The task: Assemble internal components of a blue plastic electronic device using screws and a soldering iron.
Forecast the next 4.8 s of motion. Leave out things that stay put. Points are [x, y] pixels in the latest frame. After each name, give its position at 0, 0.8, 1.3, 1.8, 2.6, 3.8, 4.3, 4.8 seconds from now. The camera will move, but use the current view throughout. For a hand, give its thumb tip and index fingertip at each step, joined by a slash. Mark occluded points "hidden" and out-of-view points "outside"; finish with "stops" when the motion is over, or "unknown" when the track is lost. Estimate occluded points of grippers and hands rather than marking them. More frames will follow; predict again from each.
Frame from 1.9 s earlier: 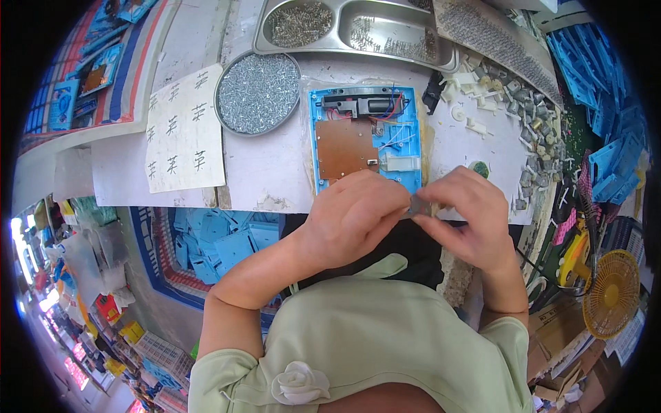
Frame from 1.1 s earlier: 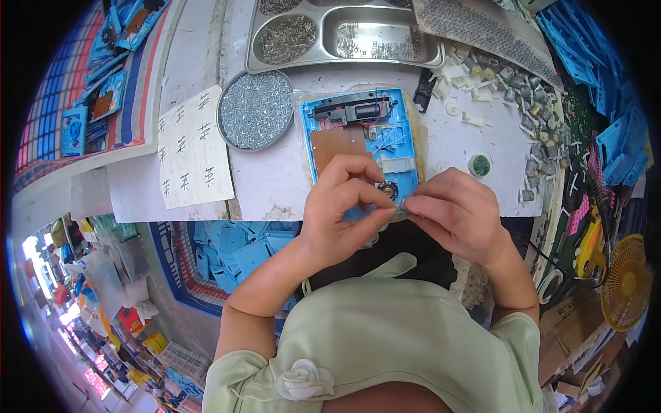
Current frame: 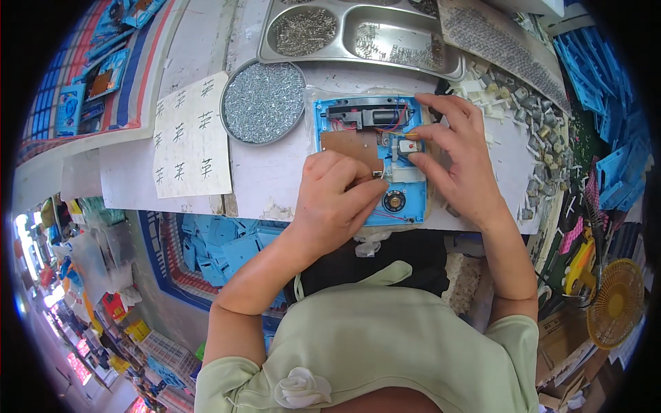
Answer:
black-handled soldering iron: [595, 220] [595, 220] [595, 220] [595, 220] [595, 220] [600, 248] [509, 199] [493, 174]
left hand: [370, 196]/[383, 186] [386, 139]/[387, 129] [329, 137]/[324, 127] [360, 148]/[361, 134] [398, 159]/[411, 140] [400, 150]/[404, 141] stops
right hand: [419, 156]/[418, 137] [416, 156]/[421, 132] [402, 143]/[411, 137] [397, 160]/[409, 158] [418, 151]/[427, 146] [597, 271]/[600, 257] [492, 230]/[504, 207] [455, 210]/[470, 190]

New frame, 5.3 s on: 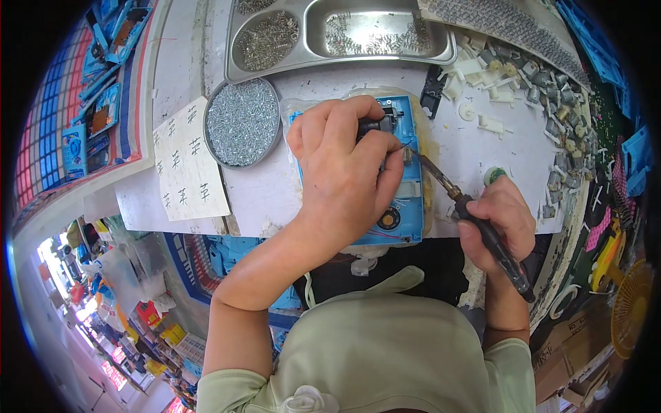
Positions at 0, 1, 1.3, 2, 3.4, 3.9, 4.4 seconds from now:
black-handled soldering iron: [470, 210] [471, 210] [469, 209] [489, 209] [497, 210] [490, 215] [477, 223]
left hand: [390, 157]/[391, 146] [391, 157]/[390, 150] [388, 159]/[390, 150] [387, 159]/[391, 146] [385, 158]/[390, 148] [387, 171]/[389, 161] [387, 172]/[388, 162]
right hand: [457, 216]/[472, 203] [456, 216]/[469, 203] [453, 216]/[466, 202] [467, 217]/[482, 203] [467, 216]/[483, 204] [465, 223]/[480, 210] [456, 230]/[470, 218]

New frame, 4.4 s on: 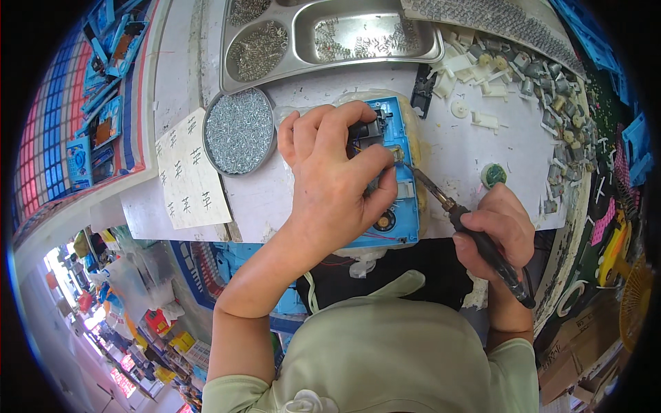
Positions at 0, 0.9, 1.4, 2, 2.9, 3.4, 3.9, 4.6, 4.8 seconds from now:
black-handled soldering iron: [465, 220] [464, 219] [473, 217] [474, 211] [447, 119] [378, 96] [390, 90] [435, 199] [429, 199]
left hand: [381, 175]/[381, 164] [382, 174]/[382, 164] [361, 176]/[359, 156] [353, 142]/[344, 131] [346, 151]/[346, 145] [360, 157]/[358, 152] [356, 160]/[353, 156] [341, 153]/[336, 151] [341, 154]/[336, 152]
right hand: [452, 229]/[465, 216] [452, 228]/[466, 214] [462, 224]/[475, 210] [462, 220]/[477, 202] [432, 150]/[467, 77] [370, 151]/[385, 98] [376, 157]/[395, 108] [431, 220]/[454, 200] [424, 221]/[447, 200]

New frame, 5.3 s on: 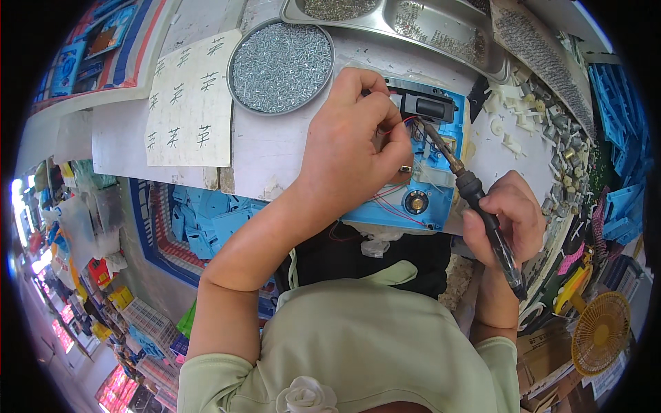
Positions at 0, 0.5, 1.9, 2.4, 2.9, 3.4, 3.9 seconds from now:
black-handled soldering iron: [472, 191] [478, 197] [472, 181] [480, 191] [500, 202] [540, 184] [474, 121]
left hand: [394, 126]/[392, 123] [394, 126]/[392, 123] [400, 128]/[393, 125] [399, 127]/[392, 124] [400, 125]/[393, 119] [423, 175]/[427, 164] [425, 165]/[421, 157]
right hand: [460, 208]/[487, 197] [465, 214]/[491, 206] [464, 199]/[488, 186] [471, 209]/[496, 197] [490, 221]/[515, 209] [517, 220]/[540, 181] [446, 167]/[469, 121]

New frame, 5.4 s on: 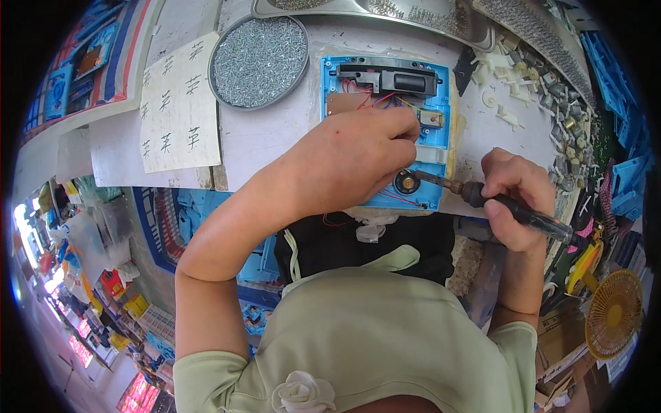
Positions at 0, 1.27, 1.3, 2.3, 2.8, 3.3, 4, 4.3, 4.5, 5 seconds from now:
black-handled soldering iron: [480, 195] [489, 194] [489, 194] [499, 201] [619, 300] [611, 235] stops
left hand: [396, 168]/[398, 162] [391, 169]/[401, 162] [391, 168]/[401, 161] [390, 168]/[399, 163] [377, 169]/[389, 160] [377, 168]/[390, 157] [402, 136]/[421, 118] [407, 136]/[423, 120] [406, 134]/[419, 121] [416, 103]/[420, 88]
right hand: [485, 212]/[489, 189] [497, 210]/[504, 193] [496, 209]/[504, 193] [504, 218]/[511, 195] [610, 303]/[609, 301] [599, 253]/[598, 239] [438, 121]/[456, 125] [445, 119]/[459, 122] [441, 121]/[453, 123] [432, 125]/[444, 132]

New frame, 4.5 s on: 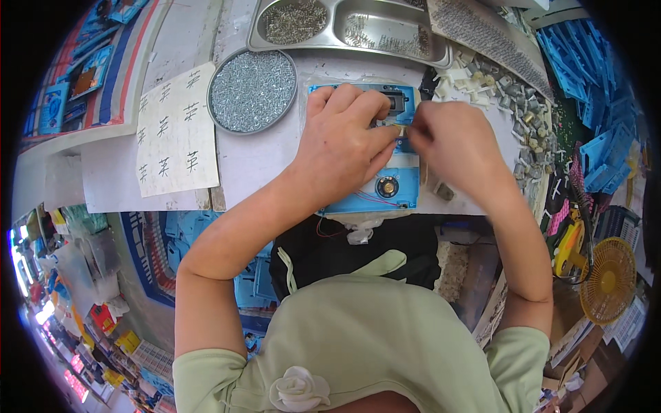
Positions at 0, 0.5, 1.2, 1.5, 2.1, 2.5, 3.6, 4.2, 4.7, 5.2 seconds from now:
blue plastic back cover: hidden hidden [607, 73] hidden [527, 108] [383, 90] [370, 143] [365, 146] [353, 148] [353, 148]
left hand: [384, 147]/[394, 135] [391, 120]/[393, 107] [376, 126]/[382, 102] [383, 122]/[389, 96] [408, 120]/[418, 62] [363, 107]/[351, 75] [342, 176]/[318, 128] [332, 188]/[316, 150] [252, 108]/[247, 105] [251, 97]/[251, 95]
right hand: [413, 134]/[423, 134] [406, 138]/[416, 143] [602, 76]/[604, 66] unknown

